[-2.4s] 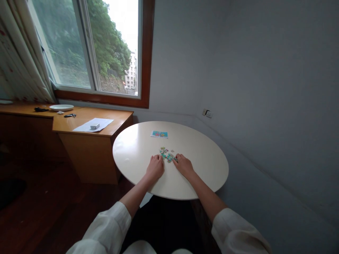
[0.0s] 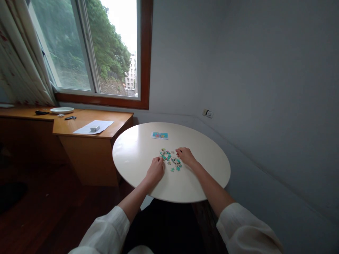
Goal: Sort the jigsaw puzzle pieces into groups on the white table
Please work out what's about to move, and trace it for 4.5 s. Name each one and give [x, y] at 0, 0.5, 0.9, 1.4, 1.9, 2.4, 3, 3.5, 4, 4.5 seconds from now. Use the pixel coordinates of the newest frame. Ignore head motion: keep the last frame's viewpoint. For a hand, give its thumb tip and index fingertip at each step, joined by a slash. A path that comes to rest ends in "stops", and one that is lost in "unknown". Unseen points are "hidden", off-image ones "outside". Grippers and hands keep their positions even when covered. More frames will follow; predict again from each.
pile of jigsaw pieces: [171, 159] [169, 158] [166, 155] [167, 157] [168, 156] [167, 155] [168, 152] [170, 156] stops
left hand: [161, 164]/[164, 163] [162, 165]/[166, 162] [162, 165]/[166, 162] [159, 165]/[166, 161] [161, 159]/[165, 153] [166, 160]/[163, 149] [163, 151]/[166, 151] [166, 151]/[169, 151] [166, 139]/[167, 142] [164, 147]/[165, 148]
right hand: [176, 149]/[175, 155] [170, 165]/[172, 153] [170, 159]/[168, 157] [172, 154]/[169, 150] [170, 161]/[170, 151] [167, 160]/[170, 150] [171, 151]/[168, 152] [171, 152]/[167, 150] [170, 146]/[168, 146] [174, 150]/[167, 150]

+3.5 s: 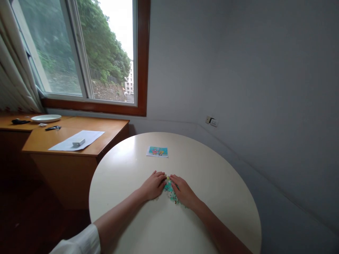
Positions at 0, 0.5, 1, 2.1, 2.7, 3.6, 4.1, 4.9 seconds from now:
left hand: [165, 183]/[169, 180] [164, 163]/[165, 168] [162, 176]/[163, 176] [161, 180]/[161, 180] [161, 170]/[160, 170] [161, 172]/[163, 167] [153, 170]/[157, 169] [164, 183]/[167, 181]
right hand: [172, 184]/[167, 178] [170, 175]/[167, 174] [176, 180]/[166, 179] [169, 187]/[169, 185] [190, 170]/[189, 171] [182, 170]/[179, 170] [170, 186]/[168, 181] [171, 182]/[171, 182]

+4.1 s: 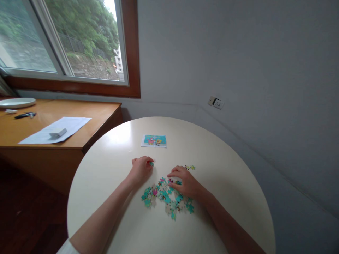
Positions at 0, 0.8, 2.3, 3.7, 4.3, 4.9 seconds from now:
dark teal jigsaw piece: hidden hidden [178, 179] hidden hidden [198, 176]
pink patterned jigsaw piece: hidden hidden hidden [175, 170] [176, 171] [191, 175]
left hand: [149, 166]/[154, 163] [163, 181]/[166, 178] [162, 181]/[164, 178] [166, 179]/[167, 177] [164, 181]/[161, 181] [162, 187]/[164, 188]
right hand: [169, 185]/[167, 178] [170, 180]/[170, 180] [178, 184]/[177, 182] [175, 170]/[174, 171] [177, 171]/[174, 171] [167, 184]/[164, 182]

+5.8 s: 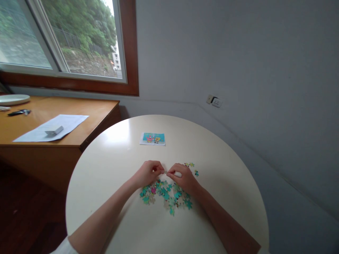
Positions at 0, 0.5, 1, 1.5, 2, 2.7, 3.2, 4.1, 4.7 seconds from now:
left hand: [162, 171]/[163, 174] [156, 171]/[160, 174] [156, 169]/[159, 171] [156, 171]/[159, 174] [158, 181]/[161, 180] [160, 173]/[161, 173] [158, 172]/[159, 173] [164, 177]/[166, 177] [163, 181]/[170, 179]
right hand: [167, 174]/[169, 177] [165, 187]/[164, 181] [164, 183]/[160, 171] [180, 165]/[177, 167] [175, 168]/[172, 169] [166, 179]/[161, 176] [164, 182]/[159, 174] [182, 164]/[178, 165] [176, 175]/[173, 174]

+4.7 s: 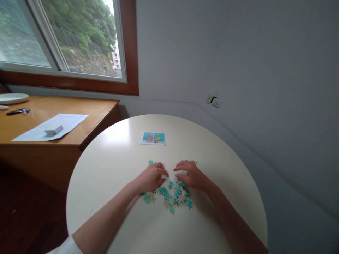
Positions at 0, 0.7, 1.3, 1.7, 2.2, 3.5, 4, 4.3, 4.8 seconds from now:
teal jigsaw piece: [171, 185] [171, 185] [171, 185] [171, 185] [171, 185] [155, 160] stops
left hand: [163, 180]/[170, 178] [149, 166]/[154, 164] [154, 167]/[160, 167] [164, 176]/[167, 177] [166, 185]/[175, 188] [155, 168]/[157, 172] [162, 174]/[165, 178] [161, 171]/[164, 175] [162, 180]/[174, 178]
right hand: [176, 174]/[173, 173] [176, 168]/[177, 171] [174, 173]/[170, 172] [188, 165]/[188, 169] [179, 177]/[177, 174] [170, 184]/[169, 180] [172, 174]/[171, 172] [178, 174]/[174, 176] [180, 173]/[171, 173]

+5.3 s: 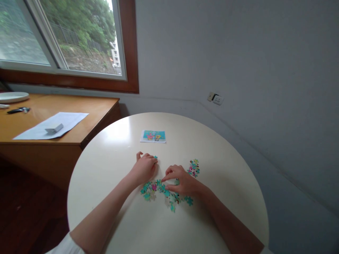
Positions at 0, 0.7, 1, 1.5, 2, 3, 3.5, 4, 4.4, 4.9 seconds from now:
teal jigsaw piece: hidden [164, 187] [169, 173] [173, 173] hidden hidden hidden hidden hidden hidden
left hand: [152, 165]/[157, 167] [152, 164]/[158, 164] [153, 164]/[159, 165] [166, 176]/[174, 175] [156, 167]/[159, 172] [153, 164]/[155, 168] [157, 164]/[160, 167] [179, 183]/[183, 177] [160, 165]/[160, 168] [157, 163]/[158, 167]
right hand: [166, 188]/[162, 184] [164, 192]/[163, 186] [170, 172]/[170, 174] [175, 166]/[176, 167] [177, 177]/[175, 176] [177, 171]/[177, 173] [176, 164]/[179, 167] [186, 172]/[185, 172] [181, 173]/[180, 173] [175, 173]/[175, 172]

